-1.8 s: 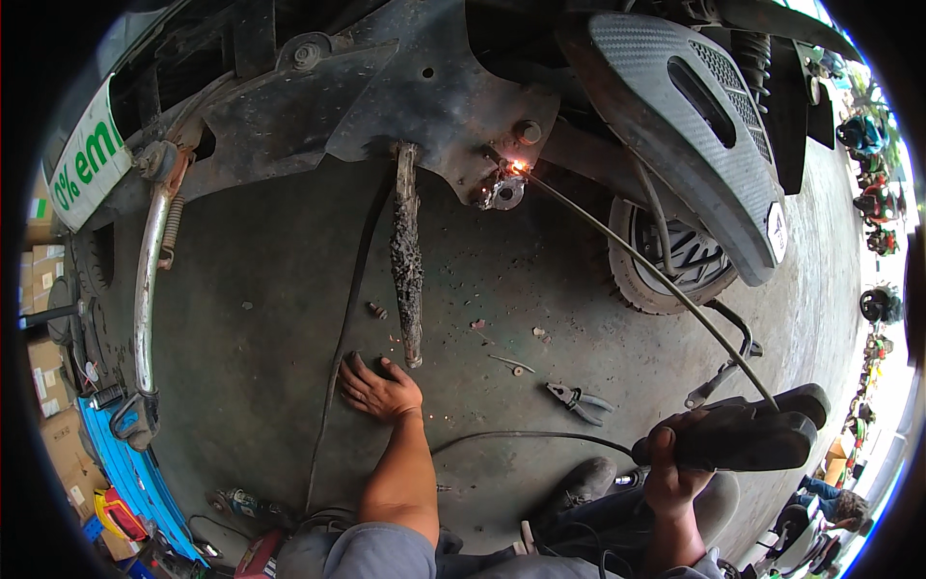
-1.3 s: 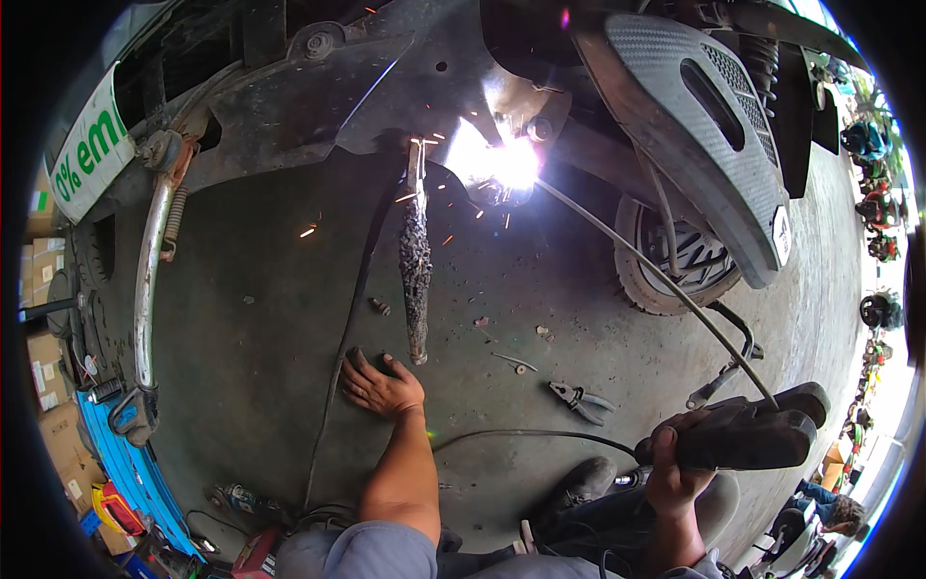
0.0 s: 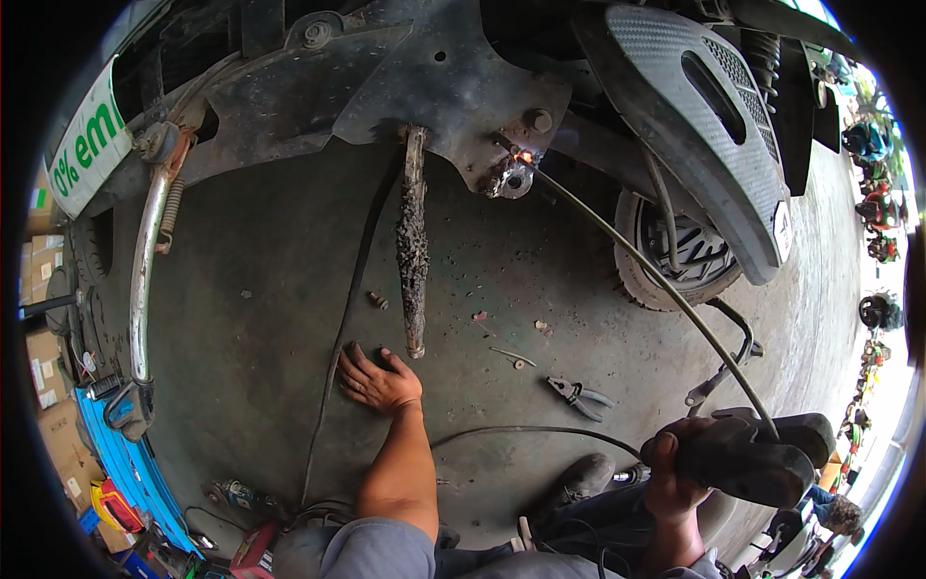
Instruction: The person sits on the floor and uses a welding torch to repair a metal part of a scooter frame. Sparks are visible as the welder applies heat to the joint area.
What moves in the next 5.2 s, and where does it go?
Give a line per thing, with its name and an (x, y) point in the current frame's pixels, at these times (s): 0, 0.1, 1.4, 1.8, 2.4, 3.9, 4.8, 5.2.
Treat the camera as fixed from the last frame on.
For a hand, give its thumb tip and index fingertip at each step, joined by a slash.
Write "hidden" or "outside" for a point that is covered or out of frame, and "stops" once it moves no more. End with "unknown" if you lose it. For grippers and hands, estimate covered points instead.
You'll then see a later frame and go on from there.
black welding electrode holder with rod: (738, 456) (735, 461) (732, 385) (746, 406) (747, 406) (736, 387) (749, 416) (746, 414)
right hand: (655, 438)/(677, 422) (650, 440)/(668, 419) (694, 408)/(686, 411) (675, 428)/(682, 419) (676, 425)/(682, 416) (693, 409)/(683, 412) (682, 423)/(690, 416) (678, 424)/(684, 417)

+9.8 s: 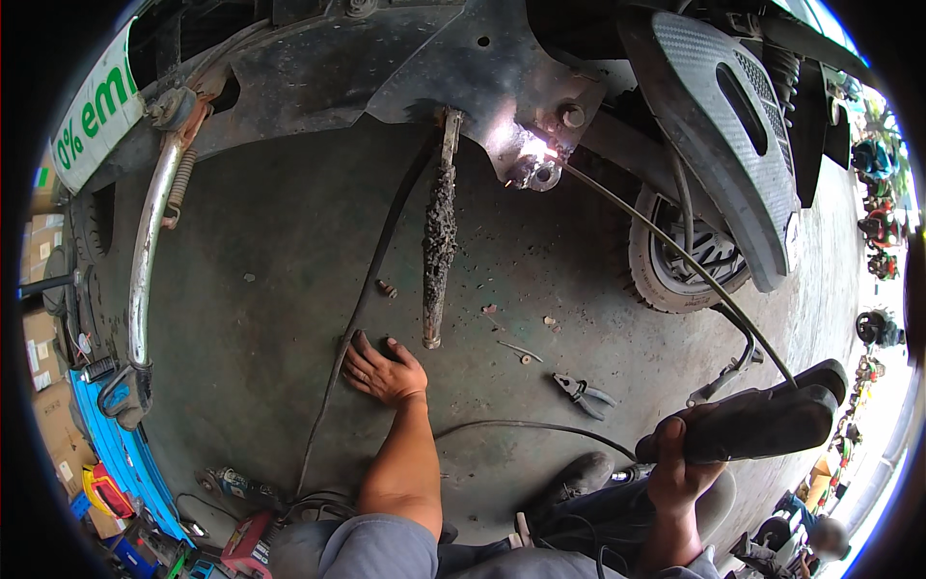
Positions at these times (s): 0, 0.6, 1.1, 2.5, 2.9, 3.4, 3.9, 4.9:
black welding electrode holder with rod: (748, 421) (749, 421) (756, 421) (744, 420) (747, 434) (744, 422) (746, 414) (718, 385)
right hand: (674, 419)/(686, 414) (664, 426)/(688, 408) (676, 421)/(694, 408) (659, 422)/(683, 406) (660, 438)/(688, 410) (652, 430)/(688, 404) (662, 421)/(679, 411) (691, 412)/(681, 420)

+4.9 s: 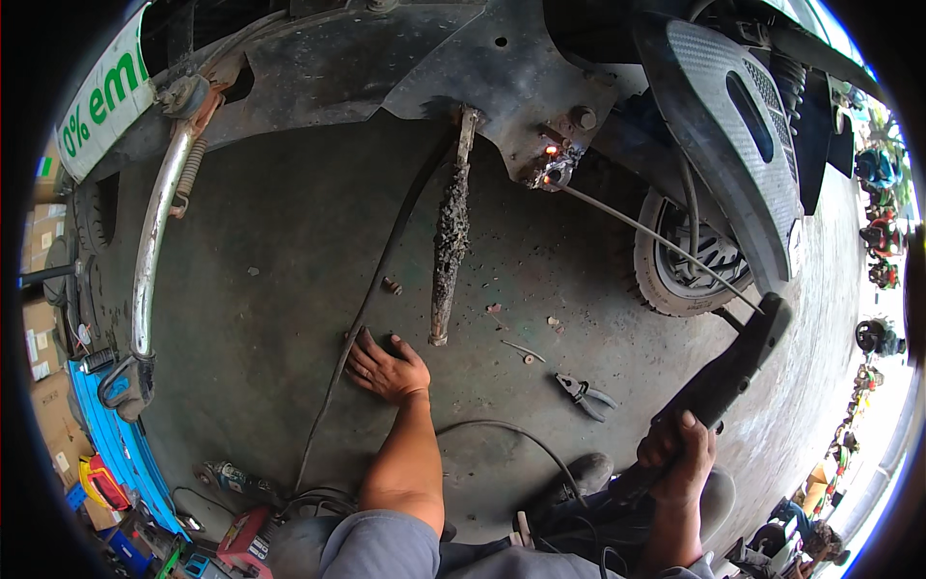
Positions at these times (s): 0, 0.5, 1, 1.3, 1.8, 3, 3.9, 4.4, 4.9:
black welding electrode holder with rod: (719, 386) (746, 424) (744, 422) (743, 427) (739, 385) (746, 390) stops
right hand: (692, 413)/(682, 421) (667, 424)/(693, 406) (666, 423)/(687, 409) (671, 420)/(684, 411) (697, 406)/(691, 407) (686, 411)/(685, 411) (690, 416)/(685, 414) (681, 410)/(681, 408) (678, 410)/(680, 409)

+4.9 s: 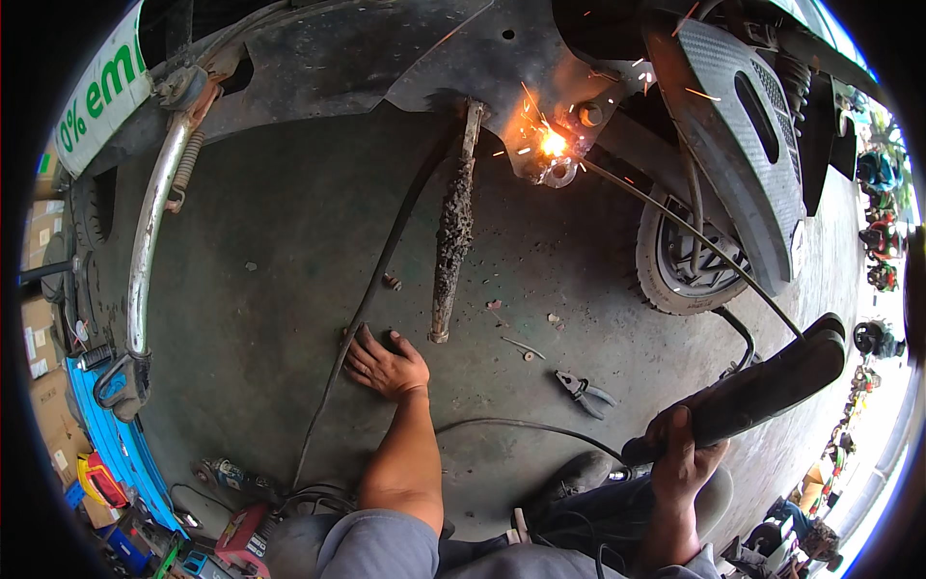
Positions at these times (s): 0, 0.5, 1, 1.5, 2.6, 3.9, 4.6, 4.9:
black welding electrode holder with rod: (750, 392) (747, 395) (747, 410) (744, 407) (749, 416) (735, 422) stops
right hand: (681, 410)/(682, 409) (677, 407)/(676, 410) (669, 417)/(683, 409) (664, 414)/(682, 404) (662, 419)/(685, 406) (647, 418)/(670, 410) (653, 419)/(678, 405) (657, 417)/(677, 407)

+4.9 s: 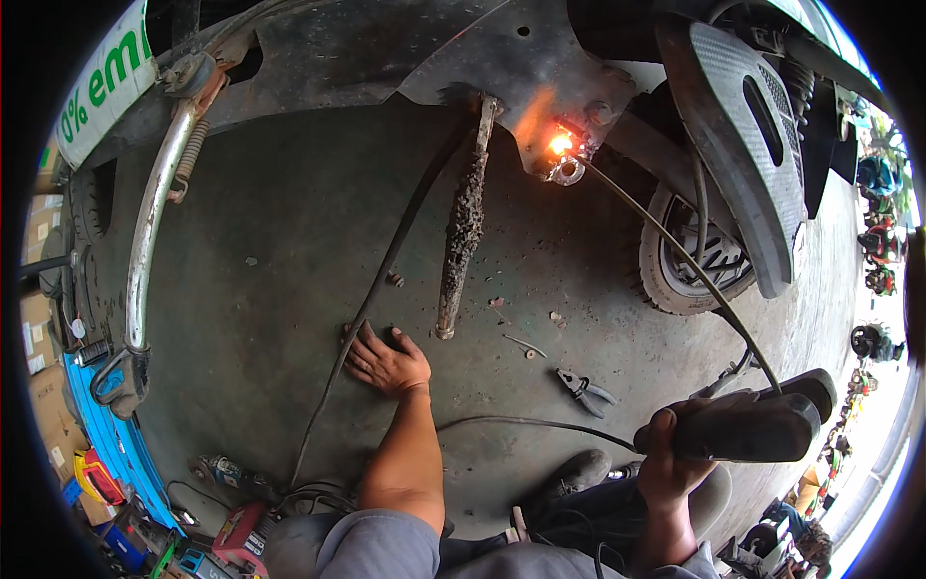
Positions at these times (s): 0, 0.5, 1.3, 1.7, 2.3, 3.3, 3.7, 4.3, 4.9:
right hand: (661, 415)/(680, 405) (651, 415)/(674, 407) (653, 413)/(671, 405) (651, 413)/(667, 405) (656, 415)/(682, 403) (650, 411)/(654, 409) (649, 408)/(663, 399) (653, 416)/(669, 410) (649, 413)/(654, 412)

